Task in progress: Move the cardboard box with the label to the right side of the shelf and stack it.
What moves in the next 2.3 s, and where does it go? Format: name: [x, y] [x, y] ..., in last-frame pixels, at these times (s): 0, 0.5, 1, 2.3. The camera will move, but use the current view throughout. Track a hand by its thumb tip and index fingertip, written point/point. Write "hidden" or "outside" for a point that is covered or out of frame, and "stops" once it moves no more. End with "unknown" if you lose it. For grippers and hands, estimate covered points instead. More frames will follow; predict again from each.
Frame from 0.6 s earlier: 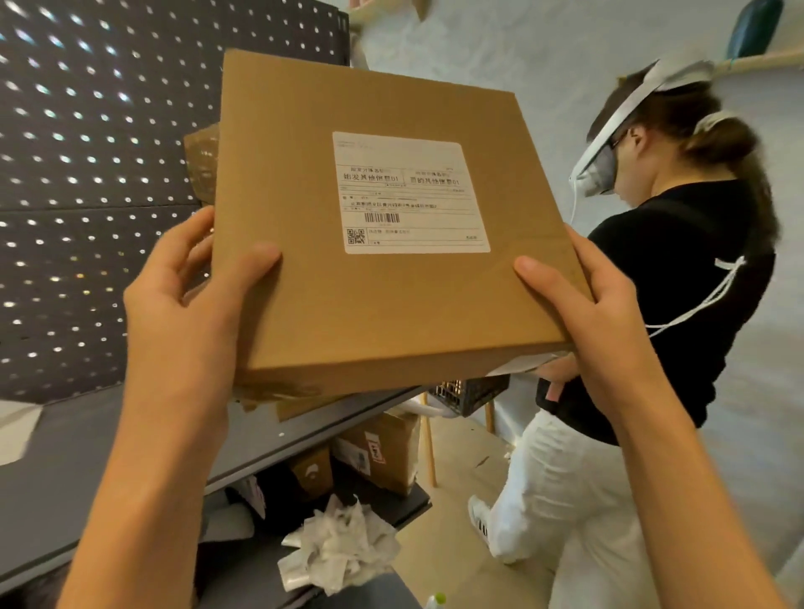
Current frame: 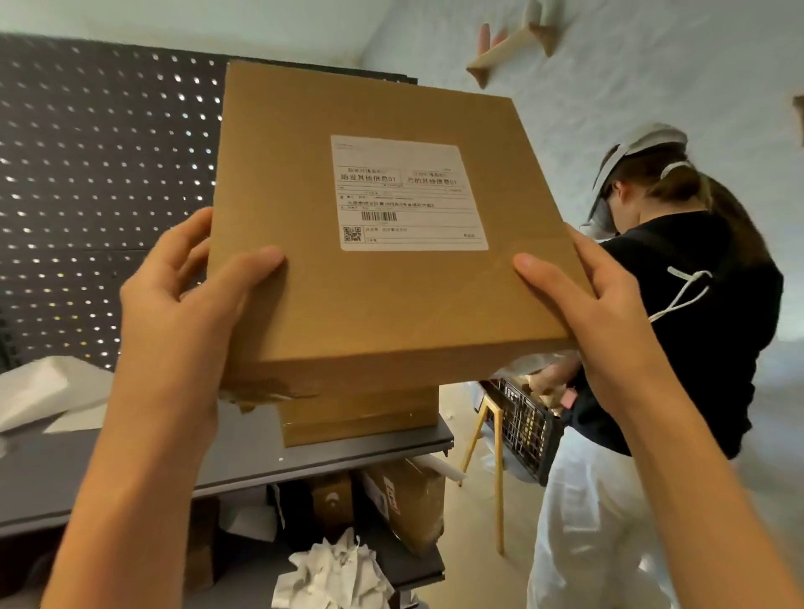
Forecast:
cardboard box with white shipping label: [392, 231] [416, 151] [391, 114] [356, 157]
left hand: [270, 245]/[237, 193] [320, 146]/[278, 102] [314, 104]/[298, 67] [270, 91]/[273, 119]
right hand: [518, 253]/[528, 218] [524, 157]/[526, 139] [476, 111]/[479, 100] [428, 119]/[423, 129]

